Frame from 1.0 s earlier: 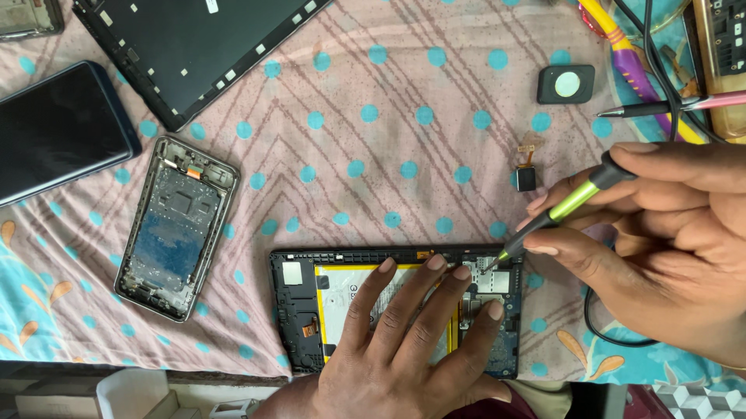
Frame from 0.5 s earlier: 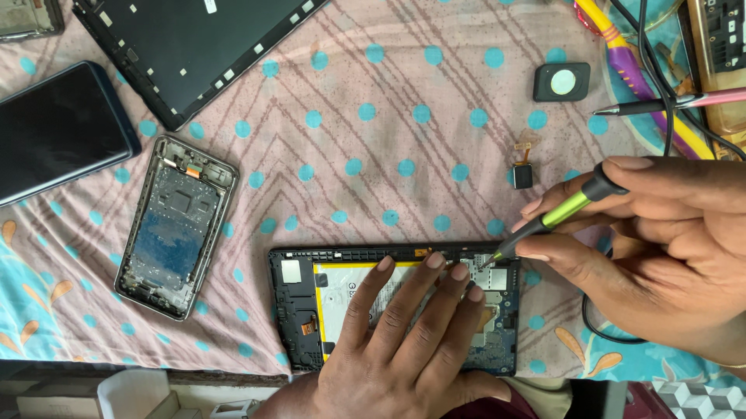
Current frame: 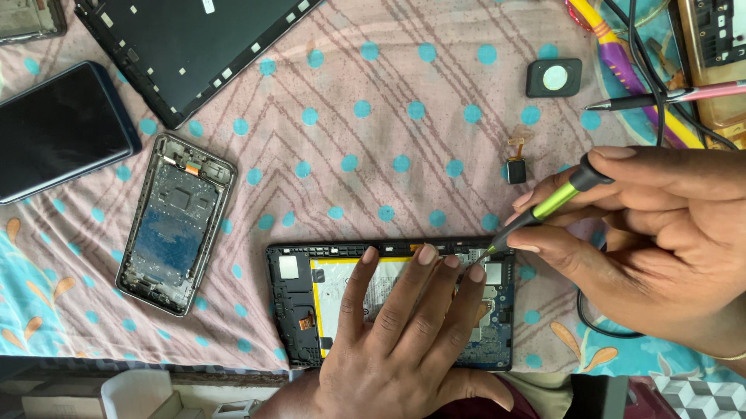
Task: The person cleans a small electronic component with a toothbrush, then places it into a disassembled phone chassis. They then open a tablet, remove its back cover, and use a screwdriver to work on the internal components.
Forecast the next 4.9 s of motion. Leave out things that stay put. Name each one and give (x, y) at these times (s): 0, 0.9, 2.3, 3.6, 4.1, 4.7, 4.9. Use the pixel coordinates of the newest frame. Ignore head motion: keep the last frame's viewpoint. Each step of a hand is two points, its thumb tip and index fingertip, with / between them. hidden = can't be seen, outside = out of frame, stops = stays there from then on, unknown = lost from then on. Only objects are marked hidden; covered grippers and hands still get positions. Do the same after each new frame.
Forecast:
green and black screwdriver: (548, 206) (572, 178) (543, 256) (535, 281) (522, 302) (512, 288) (517, 294)
left hand: (510, 399)/(473, 277) (499, 353)/(472, 272) (513, 376)/(474, 269) (515, 380)/(474, 269) (510, 377)/(475, 272) (507, 371)/(469, 269) (506, 370)/(466, 271)
right hand: (539, 231)/(599, 142) (562, 205)/(572, 178) (574, 280)/(536, 222) (502, 285)/(545, 304) (505, 316)/(505, 342) (501, 293)/(498, 317) (487, 296)/(492, 321)

